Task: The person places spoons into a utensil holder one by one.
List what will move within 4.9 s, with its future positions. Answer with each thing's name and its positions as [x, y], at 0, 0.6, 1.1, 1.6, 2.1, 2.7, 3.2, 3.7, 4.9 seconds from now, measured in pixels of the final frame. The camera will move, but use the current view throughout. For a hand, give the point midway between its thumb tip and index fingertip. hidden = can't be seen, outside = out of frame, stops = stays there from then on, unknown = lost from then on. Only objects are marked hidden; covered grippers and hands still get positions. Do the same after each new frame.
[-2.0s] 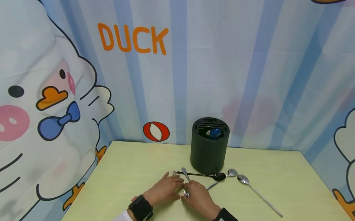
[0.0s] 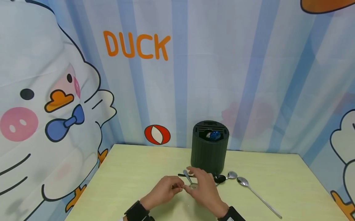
small spoon with ornate handle: [185, 187] [185, 177] [187, 182] [190, 184] [194, 183] [203, 175] [212, 166] [219, 154] hidden
left hand: [183, 183] [183, 175] [188, 176] [190, 178] [195, 178] [202, 171] [210, 163] [217, 152] unknown
right hand: [184, 172] [189, 163] [187, 169] [190, 172] [194, 173] unknown

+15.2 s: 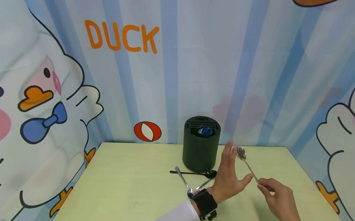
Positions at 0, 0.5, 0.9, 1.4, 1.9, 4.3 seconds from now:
long silver spoon: [250, 169] [249, 168] [247, 172] [245, 173] [240, 171] [201, 133]
left hand: [240, 157] [245, 166] [244, 169] [242, 170] [237, 167] [199, 135]
right hand: [250, 178] [247, 177] [243, 180] [240, 181] [240, 169] [199, 127]

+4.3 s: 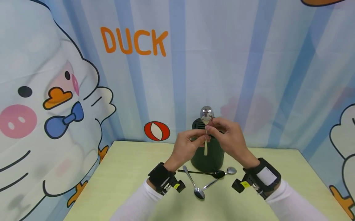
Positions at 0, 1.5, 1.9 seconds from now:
long silver spoon: [206, 131] [204, 108] hidden
left hand: [205, 134] [203, 112] unknown
right hand: [205, 126] [202, 105] unknown

